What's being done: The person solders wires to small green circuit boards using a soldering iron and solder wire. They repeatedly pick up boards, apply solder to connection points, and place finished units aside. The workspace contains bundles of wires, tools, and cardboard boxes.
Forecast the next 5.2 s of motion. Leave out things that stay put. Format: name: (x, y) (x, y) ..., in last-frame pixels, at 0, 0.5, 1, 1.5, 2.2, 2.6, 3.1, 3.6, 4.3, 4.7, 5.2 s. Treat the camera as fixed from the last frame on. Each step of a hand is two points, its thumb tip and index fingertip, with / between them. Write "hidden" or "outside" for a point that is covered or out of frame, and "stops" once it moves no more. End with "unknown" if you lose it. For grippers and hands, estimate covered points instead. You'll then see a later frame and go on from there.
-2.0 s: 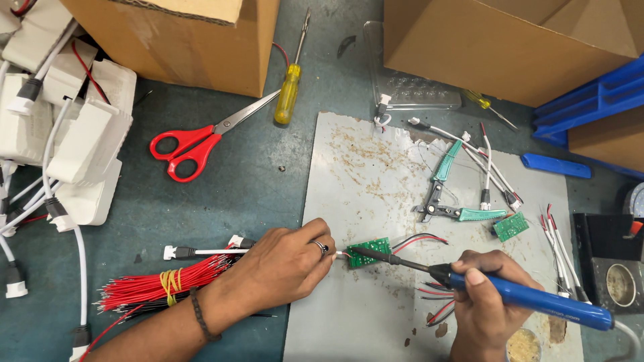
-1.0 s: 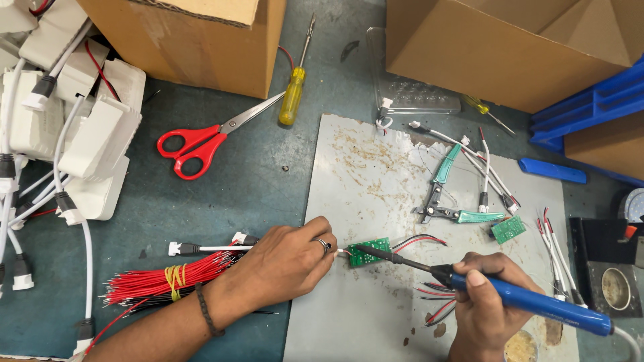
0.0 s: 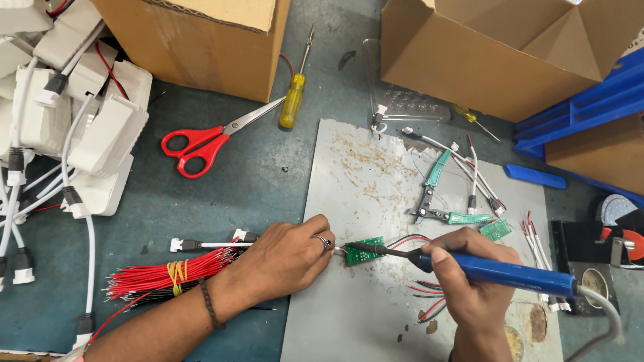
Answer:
right hand: (437, 249)/(432, 249) (437, 249)/(433, 249) (432, 257)/(430, 255) (445, 259)/(442, 255) (436, 260)/(433, 258) (442, 259)/(441, 257) (438, 260)/(436, 258) (435, 259)/(433, 257) (438, 261)/(437, 259) (446, 261)/(443, 257) (446, 259)/(444, 255)

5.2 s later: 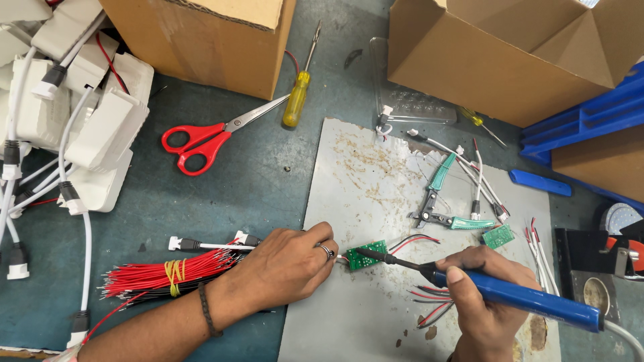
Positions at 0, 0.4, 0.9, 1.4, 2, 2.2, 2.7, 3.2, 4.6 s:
blue soldering iron: (487, 286) (495, 287) (450, 253) (386, 242) (383, 243) (384, 243) (401, 245) (492, 270) (472, 287)
right hand: (451, 267)/(448, 263) (462, 270)/(457, 267) (417, 252)/(419, 225) (372, 270)/(371, 229) (366, 271)/(367, 233) (365, 271)/(368, 232) (381, 256)/(385, 228) (494, 270)/(495, 240) (451, 278)/(443, 262)

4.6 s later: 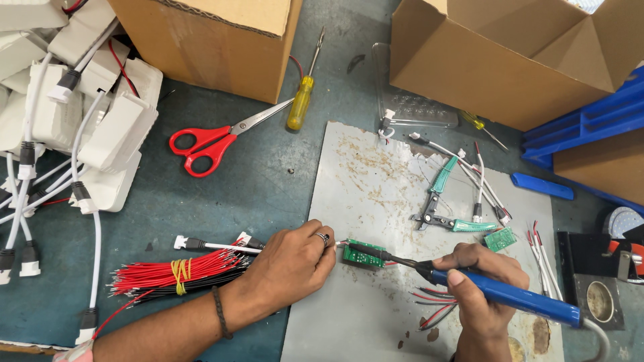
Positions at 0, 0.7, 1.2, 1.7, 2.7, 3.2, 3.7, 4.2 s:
blue soldering iron: (473, 285) (480, 285) (486, 283) (488, 286) (479, 299) (475, 294) (474, 287) (476, 288)
left hand: (332, 250)/(326, 248) (332, 250)/(326, 248) (332, 250)/(327, 246) (332, 250)/(330, 243) (340, 257)/(331, 255) stops
right hand: (453, 275)/(445, 261) (458, 277)/(451, 261) (465, 276)/(457, 258) (465, 278)/(458, 259) (452, 292)/(449, 281) (450, 285)/(444, 274) (455, 281)/(444, 267) (454, 283)/(445, 267)

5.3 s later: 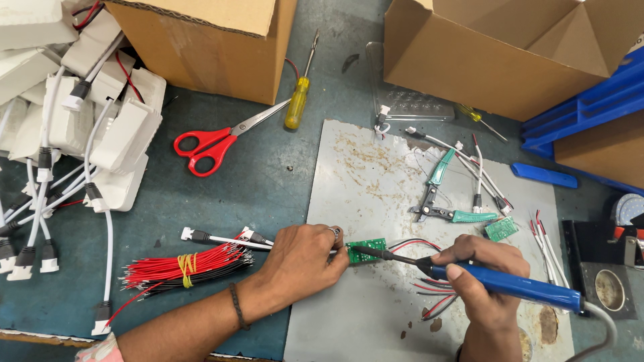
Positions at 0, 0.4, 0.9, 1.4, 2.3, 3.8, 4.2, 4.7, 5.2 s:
blue soldering iron: (475, 278) (470, 278) (476, 277) (482, 279) (487, 277) (507, 279) (508, 279) (510, 280) (518, 278)
green circuit board with leads: (366, 250) (367, 251) (366, 251) (367, 251) (366, 250) (366, 251) (366, 249) (365, 246) (352, 219)
left hand: (343, 250)/(334, 249) (343, 250)/(333, 250) (343, 252)/(334, 250) (343, 251)/(334, 249) (342, 251)/(333, 249) (342, 252)/(333, 249) (342, 251)/(332, 249) (341, 246)/(331, 246) (331, 214)/(324, 218)
right hand: (451, 272)/(446, 259) (446, 273)/(441, 260) (453, 273)/(447, 259) (458, 272)/(451, 257) (464, 271)/(455, 256) (493, 272)/(491, 258) (494, 272)/(489, 260) (497, 273)/(490, 259) (509, 266)/(502, 248)

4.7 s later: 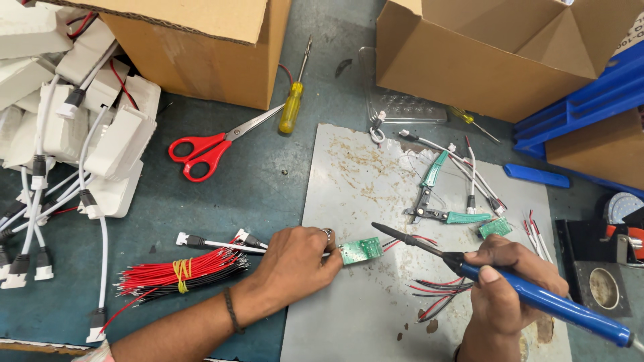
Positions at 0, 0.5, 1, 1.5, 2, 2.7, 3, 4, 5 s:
blue soldering iron: (503, 281) (510, 279) (535, 324) (431, 332) (446, 346) (472, 349) (472, 346) outside outside
green circuit board with leads: (360, 250) (347, 224) (348, 157) (377, 284) (389, 312) (388, 329) (387, 328) (379, 328) (379, 329)
white cable with connector: (256, 241) (248, 242) (333, 234) outside outside outside outside outside outside
left hand: (337, 251)/(327, 251) (325, 220)/(319, 223) (346, 170)/(348, 178) (381, 305)/(385, 304) (374, 298)/(377, 285) (357, 323)/(353, 313) (358, 321)/(353, 315) (352, 321)/(340, 323) (350, 320)/(340, 324)
right hand: (490, 274)/(484, 260) (501, 267)/(494, 249) (518, 342)/(527, 297) (389, 345)/(423, 325) (412, 356)/(435, 332) (433, 353)/(462, 338) (435, 352)/(463, 337) outside/(480, 361) (458, 348)/(458, 343)

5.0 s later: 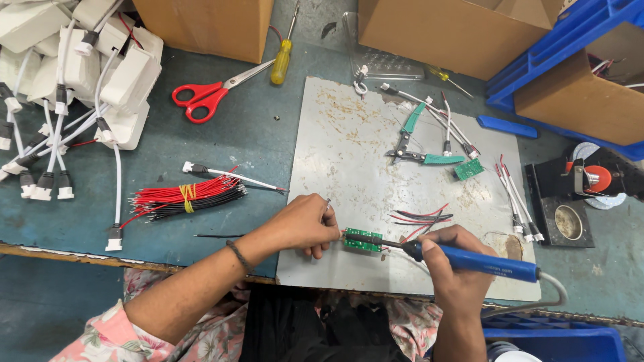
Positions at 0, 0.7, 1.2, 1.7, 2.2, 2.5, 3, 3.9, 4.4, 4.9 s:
right hand: (428, 242)/(429, 242) (425, 247)/(423, 244) (431, 251)/(429, 247) (429, 249)/(426, 246) (426, 256)/(423, 250) (433, 257)/(429, 250) (435, 255)/(432, 249) (431, 251)/(427, 245) (432, 249)/(428, 244) (427, 246)/(423, 242)

